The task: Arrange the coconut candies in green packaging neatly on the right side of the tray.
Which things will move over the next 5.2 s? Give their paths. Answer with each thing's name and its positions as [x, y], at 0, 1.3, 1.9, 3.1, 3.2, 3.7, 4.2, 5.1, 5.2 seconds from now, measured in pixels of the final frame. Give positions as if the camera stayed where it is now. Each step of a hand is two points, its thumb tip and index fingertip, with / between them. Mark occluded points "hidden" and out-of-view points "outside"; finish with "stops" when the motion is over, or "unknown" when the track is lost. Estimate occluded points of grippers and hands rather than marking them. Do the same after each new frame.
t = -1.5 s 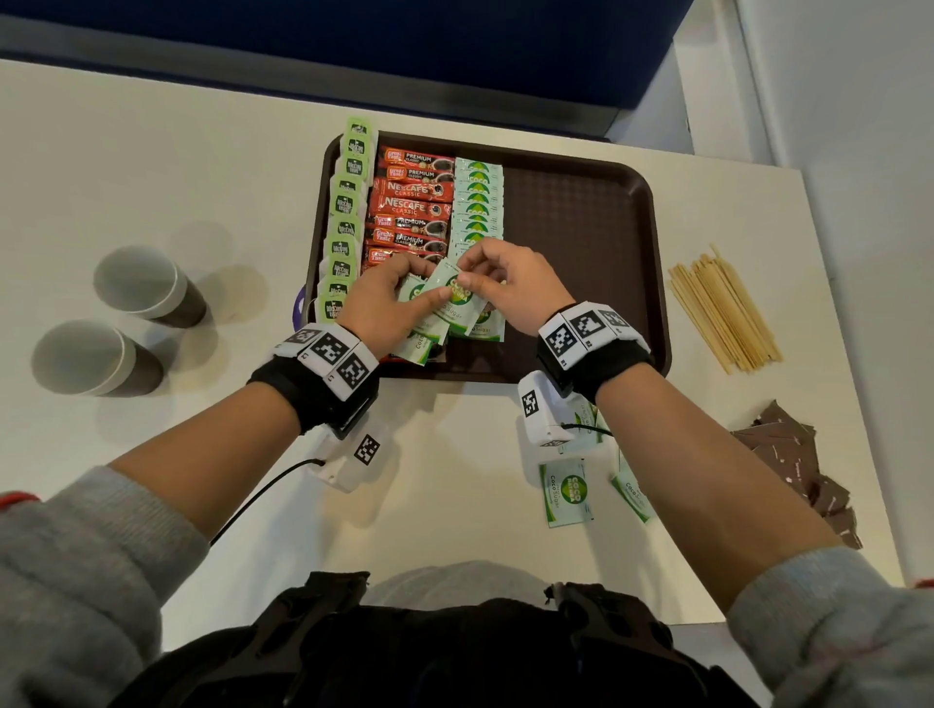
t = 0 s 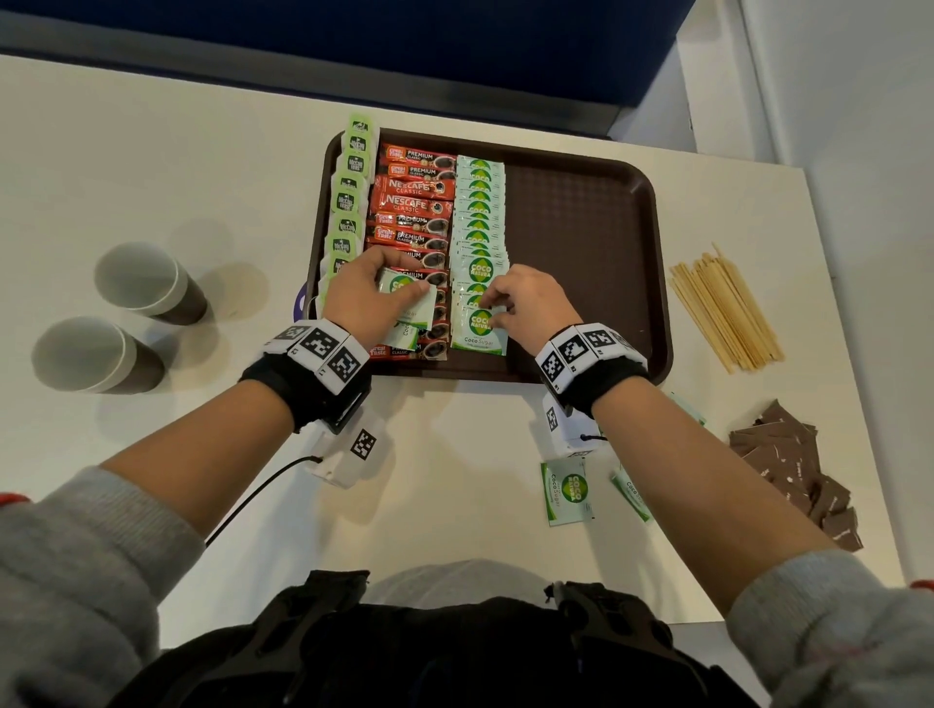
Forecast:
green coconut candy packet: [407, 301] [414, 335] [429, 379] [426, 384] [425, 385] [429, 384] [444, 323] [485, 343] [486, 344]
left hand: [424, 277]/[414, 262] [448, 324]/[440, 276] [462, 367]/[472, 328] [459, 368]/[464, 315] [458, 367]/[464, 313] [461, 366]/[467, 310] [469, 343]/[451, 257] [454, 327]/[449, 293] [455, 328]/[449, 289]
right hand: [488, 321]/[481, 305] [494, 328]/[492, 317] [493, 335]/[499, 321] [500, 327]/[492, 308] [502, 324]/[493, 306] [500, 320]/[496, 303] [456, 304]/[466, 301] [500, 350]/[506, 325] [499, 346]/[508, 316]

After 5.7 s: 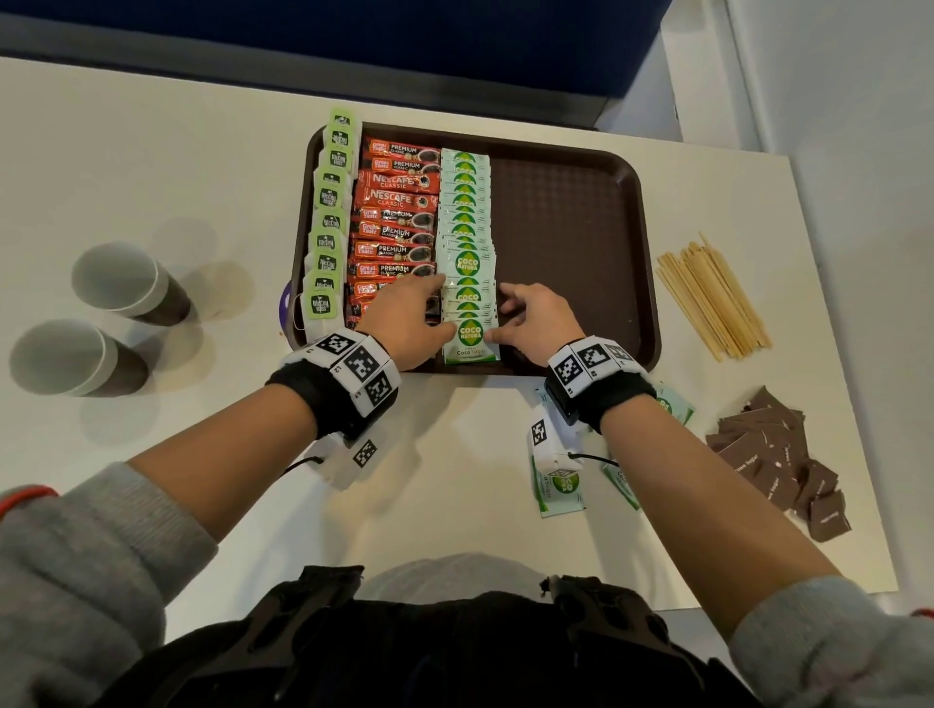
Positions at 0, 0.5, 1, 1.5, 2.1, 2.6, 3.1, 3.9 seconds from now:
bunch of green coconut candy packets: [622, 450] [622, 450] [622, 450] [622, 450] [622, 450] [622, 450] [622, 450] [686, 481]
left hand: [453, 321]/[443, 272] [468, 318]/[443, 249] [468, 316]/[447, 243] [467, 317]/[445, 244] [448, 327]/[433, 260] [461, 333]/[446, 263] [476, 348]/[475, 295] [574, 501]/[585, 408]
right hand: [483, 334]/[500, 281] [483, 334]/[493, 283] [484, 323]/[494, 272] [481, 325]/[494, 273] [483, 327]/[498, 276] [483, 330]/[494, 281] [505, 326]/[513, 291] [616, 479]/[663, 385]

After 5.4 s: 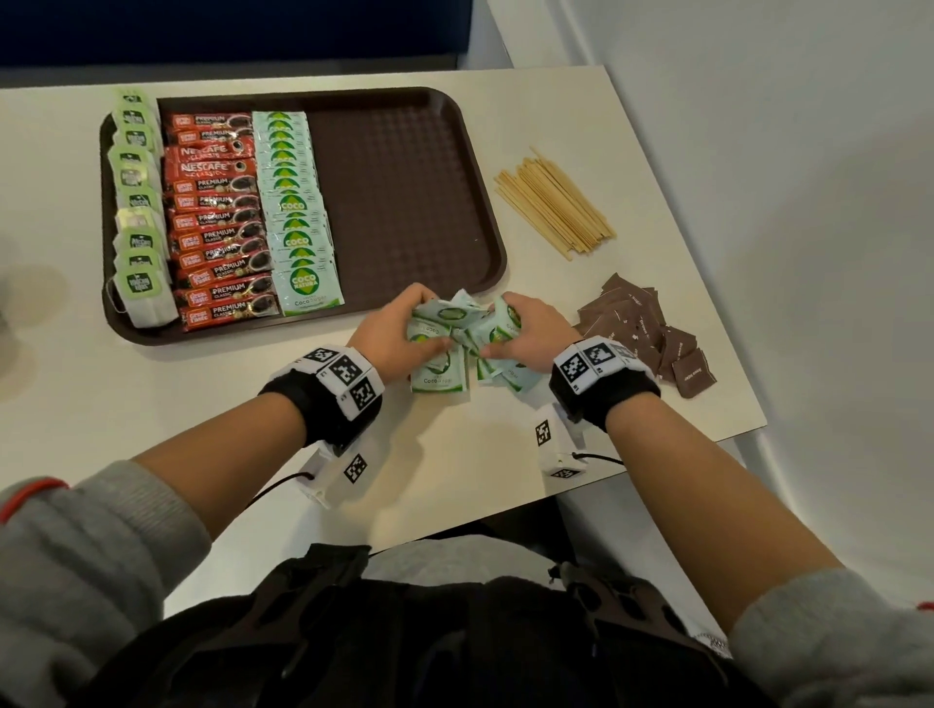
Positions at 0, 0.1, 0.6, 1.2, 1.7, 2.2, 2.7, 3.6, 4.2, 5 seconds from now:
green coconut candy packet: [438, 366] [429, 361] [376, 346] hidden hidden hidden hidden hidden hidden hidden
bunch of green coconut candy packets: [470, 333] [473, 322] [430, 248] [186, 259] [68, 243] [68, 209] [61, 212] [66, 229] outside [88, 414]
green coconut candy packet: hidden hidden hidden hidden hidden [263, 478] [263, 478] [263, 478] [263, 478] [290, 473]
green coconut candy packet: hidden hidden hidden hidden hidden hidden hidden hidden [258, 291] [295, 438]
left hand: [450, 342]/[440, 317] [428, 333]/[427, 317] [366, 323]/[367, 311] [271, 274]/[256, 265] [201, 238]/[194, 233] [198, 212]/[203, 203] [213, 224]/[180, 200] [172, 241]/[135, 198] [211, 279]/[133, 231] [238, 363]/[171, 318]
right hand: [475, 354]/[487, 314] [476, 337]/[493, 300] [439, 252]/[446, 241] [269, 267]/[287, 252] [208, 255]/[232, 242] [208, 232]/[222, 225] [217, 235]/[219, 221] [239, 257]/[240, 259] [230, 310]/[252, 294] [295, 476]/[281, 430]

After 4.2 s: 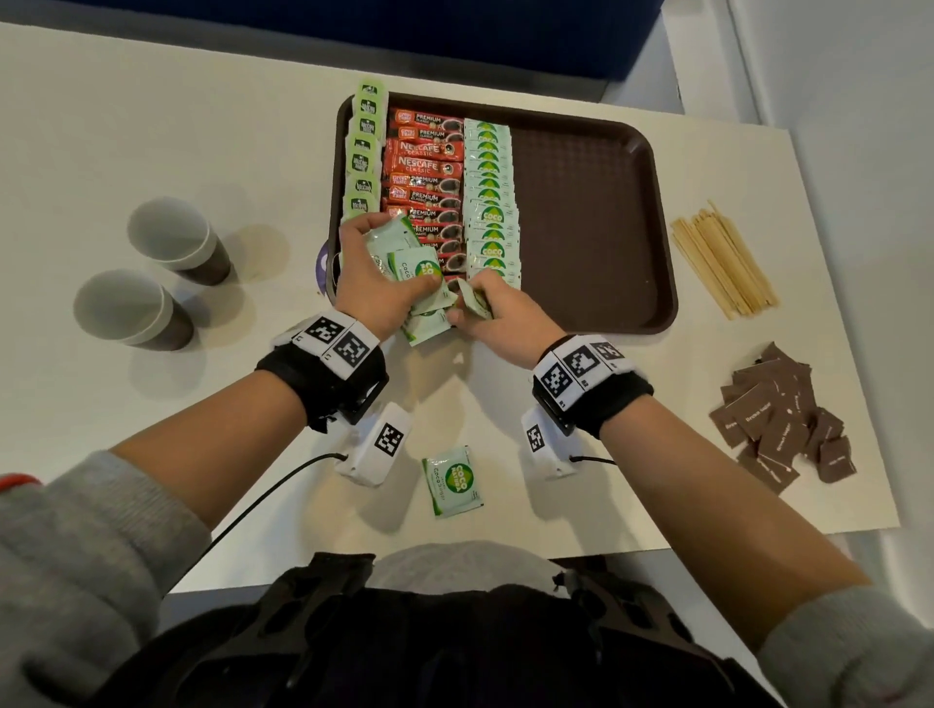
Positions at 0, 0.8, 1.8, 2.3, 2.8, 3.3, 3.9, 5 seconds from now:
bunch of green coconut candy packets: [413, 274] [418, 358] [432, 302] [440, 253] [460, 212] [448, 155] [449, 156] [457, 158]
green coconut candy packet: [473, 298] [465, 440] [478, 265] [498, 241] [499, 197] [511, 106] [487, 121] [494, 110]
left hand: [446, 281]/[390, 223] [441, 360]/[396, 307] [420, 259]/[416, 238] [449, 230]/[417, 193] [476, 206]/[440, 163] [462, 148]/[422, 105] [468, 144]/[426, 115] [480, 141]/[433, 118]
right hand: [446, 310]/[463, 298] [460, 473]/[451, 427] [446, 290]/[460, 274] [453, 280]/[487, 234] [484, 210]/[504, 177] [525, 112]/[527, 121] [495, 125]/[503, 125] [490, 108]/[496, 124]

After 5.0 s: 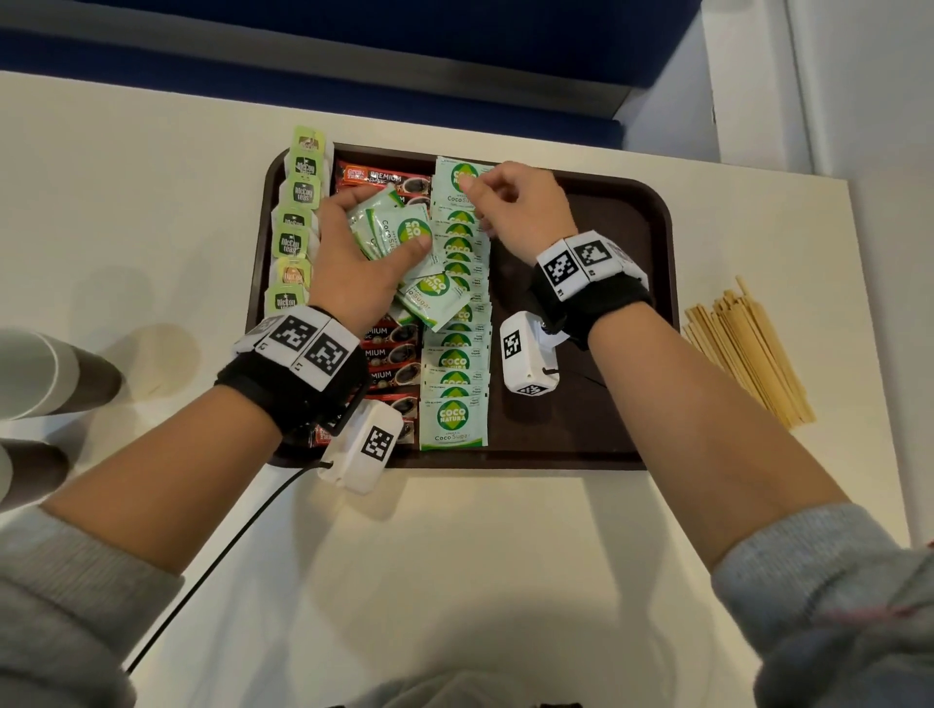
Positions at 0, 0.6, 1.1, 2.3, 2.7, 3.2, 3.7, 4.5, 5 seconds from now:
bunch of green coconut candy packets: [407, 251] [421, 260] [413, 258] [392, 249] [394, 253] [398, 253] [376, 249] stops
green coconut candy packet: hidden [446, 220] [465, 248] [466, 193] [461, 193] [460, 195] [462, 184] stops
green coconut candy packet: hidden hidden hidden hidden hidden hidden [438, 272] [470, 201] [463, 209]
left hand: [434, 236]/[379, 196] [448, 271]/[393, 206] [434, 257]/[384, 202] [408, 245]/[356, 195] [410, 248]/[358, 200] [415, 249]/[360, 200] [404, 254]/[342, 200] [401, 255]/[340, 197] [409, 254]/[349, 194]
right hand: [457, 178]/[466, 195] [445, 202]/[451, 205] [447, 227]/[442, 200] [484, 190]/[495, 168] [484, 194]/[492, 173] [461, 197]/[464, 199] [441, 283]/[438, 244] [486, 193]/[484, 179] [478, 202]/[489, 194]

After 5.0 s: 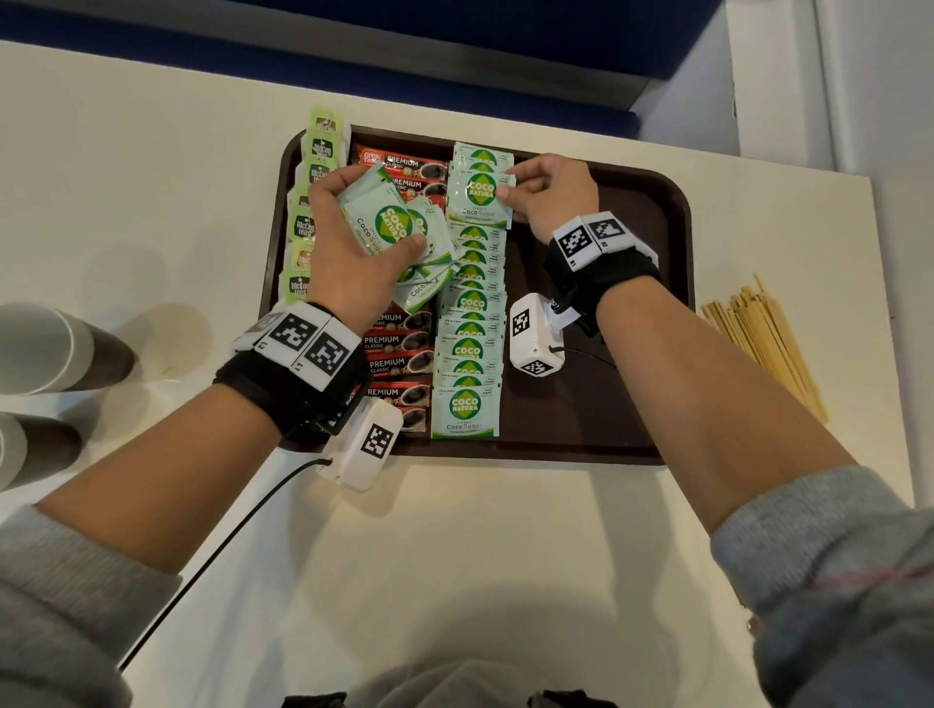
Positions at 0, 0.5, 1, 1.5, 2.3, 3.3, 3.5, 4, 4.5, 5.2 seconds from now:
bunch of green coconut candy packets: [398, 234] [398, 234] [403, 235] [408, 246] [412, 260] [403, 253] [404, 254] [402, 255] [404, 256] [410, 259]
green coconut candy packet: hidden hidden hidden [441, 221] [456, 227] [479, 202] [477, 209] stops
left hand: [427, 239]/[368, 177] [428, 240]/[367, 179] [427, 245]/[367, 182] [428, 248]/[368, 193] [446, 263]/[392, 210] [428, 252]/[381, 202] [427, 251]/[380, 203] [427, 252]/[380, 205] [429, 252]/[382, 203] [439, 260]/[391, 209]
right hand: [495, 190]/[506, 181] [497, 189]/[513, 178] [472, 194]/[479, 203] [452, 253]/[461, 244] [459, 223]/[477, 235] [501, 200]/[501, 190] [495, 205]/[507, 199] [494, 206]/[512, 196] [505, 197]/[524, 177] [485, 197]/[489, 199]

